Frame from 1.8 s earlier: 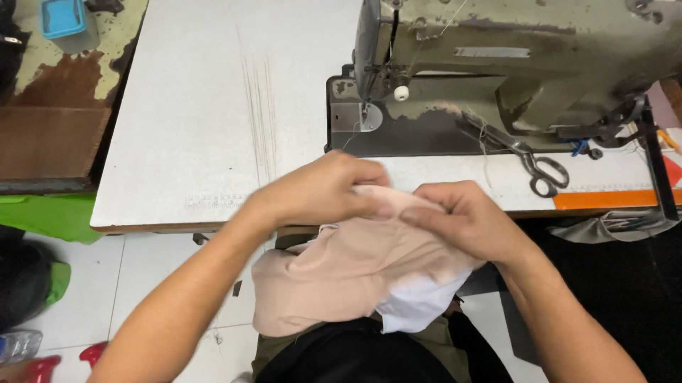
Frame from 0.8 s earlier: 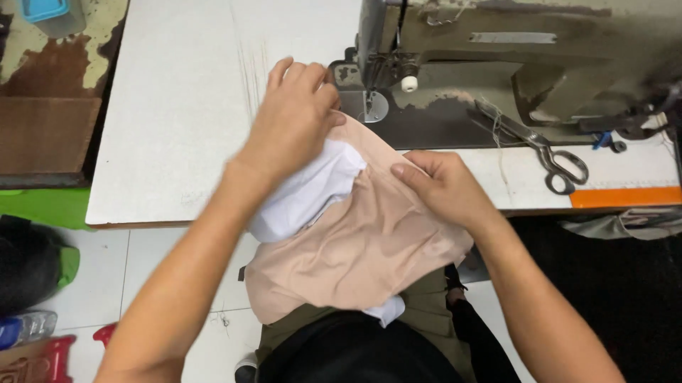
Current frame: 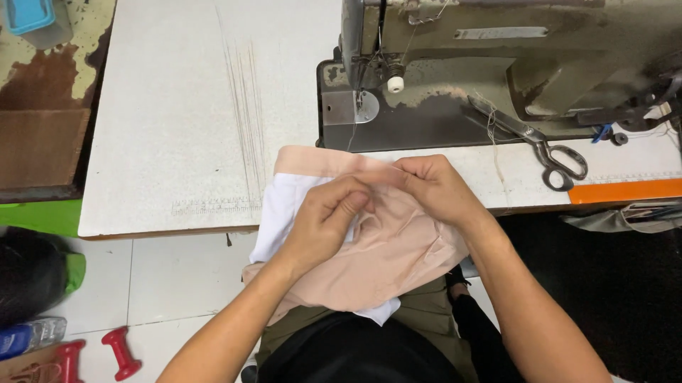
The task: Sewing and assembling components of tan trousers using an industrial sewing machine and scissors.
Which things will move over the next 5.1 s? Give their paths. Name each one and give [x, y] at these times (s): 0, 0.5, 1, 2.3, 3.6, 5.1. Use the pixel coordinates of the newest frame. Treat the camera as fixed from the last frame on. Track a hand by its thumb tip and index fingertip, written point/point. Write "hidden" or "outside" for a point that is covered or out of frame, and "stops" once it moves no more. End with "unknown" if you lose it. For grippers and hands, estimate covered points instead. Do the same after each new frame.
tan trousers with white pockets: [357, 245] [358, 243] [355, 243] [350, 285] [365, 295] [346, 285]
left hand: [366, 191]/[371, 211] [394, 206]/[393, 213] [321, 236]/[348, 235] [305, 322]/[311, 327] [373, 301]/[373, 298] [342, 197]/[342, 195]
right hand: [387, 174]/[380, 186] [389, 168]/[385, 179] [398, 165]/[392, 173] [416, 248]/[411, 252] [409, 284]/[392, 290] [395, 261]/[391, 262]

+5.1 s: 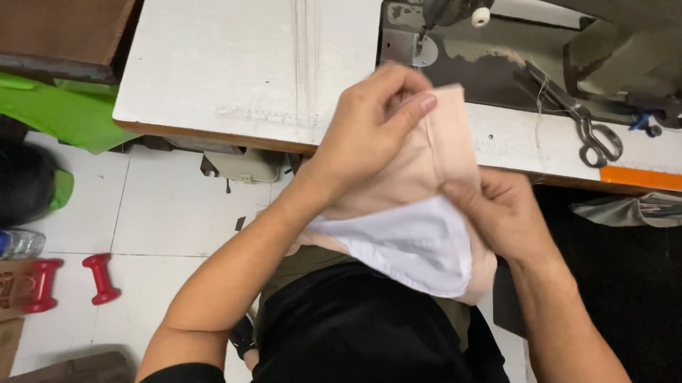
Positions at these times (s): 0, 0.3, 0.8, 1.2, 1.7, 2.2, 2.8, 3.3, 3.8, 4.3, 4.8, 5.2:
tan trousers with white pockets: [400, 202] [394, 226] [409, 216] [411, 217] [414, 214] [372, 222] [357, 242] [353, 218] [354, 222] [354, 214] [359, 216] [350, 223]
left hand: [432, 100]/[430, 100] [446, 208]/[446, 166] [143, 210]/[132, 188] [410, 219]/[389, 214] [241, 164]/[245, 167] [330, 202]/[326, 187] [311, 186]/[321, 177] [360, 168]/[356, 150] [357, 160]/[364, 166] [363, 174]/[366, 167] [358, 186]/[368, 174] [352, 203]/[343, 173]
right hand: [447, 191]/[439, 194] [460, 170]/[449, 174] [517, 152]/[511, 156] [503, 144]/[495, 153] [510, 144]/[498, 154] [372, 277]/[362, 256] [389, 196]/[380, 195] [393, 168]/[377, 163] [394, 163]/[385, 160] [424, 160]/[414, 161] [424, 157]/[415, 152] [389, 171]/[392, 171]

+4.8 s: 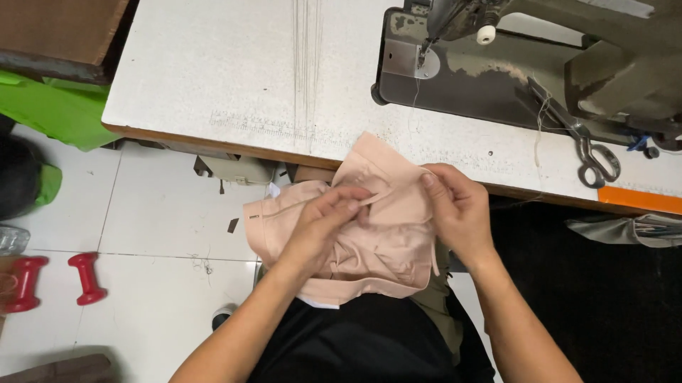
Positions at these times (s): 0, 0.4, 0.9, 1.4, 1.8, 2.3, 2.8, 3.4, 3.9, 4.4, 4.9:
tan trousers with white pockets: [357, 234] [348, 242] [348, 238] [342, 241] [333, 238] [309, 230] [188, 66] [254, 33] [272, 42] stops
left hand: [357, 204]/[367, 191] [350, 222]/[342, 191] [335, 230]/[357, 221] [347, 234]/[306, 149] [322, 209]/[303, 168] [237, 197]/[238, 192] [257, 53]/[250, 50] [404, 76]/[409, 43] [433, 92]/[420, 53] [385, 73]/[399, 58] [409, 95]/[403, 58]
right hand: [425, 177]/[416, 172] [389, 189]/[392, 191] [399, 176]/[402, 179] [381, 168]/[377, 162] [363, 183]/[363, 189] [331, 169]/[315, 158] [270, 185]/[262, 192] [431, 61]/[438, 62] [464, 80]/[469, 81] [395, 149]/[408, 111] [396, 146]/[406, 109]

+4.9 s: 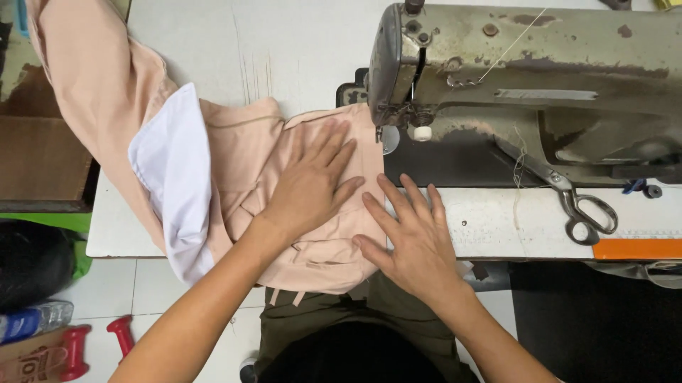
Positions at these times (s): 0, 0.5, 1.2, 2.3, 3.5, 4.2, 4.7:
tan trousers with white pockets: [213, 170] [211, 169] [217, 165] [218, 164] [216, 164] [273, 178] [251, 178]
large metal scissors: [558, 184] [558, 184] [558, 184] [558, 184] [558, 184] [550, 182] [548, 216]
left hand: [365, 181]/[356, 141] [341, 164]/[347, 149] [367, 151]/[368, 150] [376, 152]/[375, 142] [356, 151]/[357, 147] [357, 158]/[374, 158] [357, 159]/[373, 157]
right hand: [356, 241]/[363, 198] [350, 216]/[358, 173] [398, 160]/[397, 145] [385, 153]/[383, 146] [390, 155]/[385, 144] [537, 209]/[535, 188] [565, 268]/[569, 252]

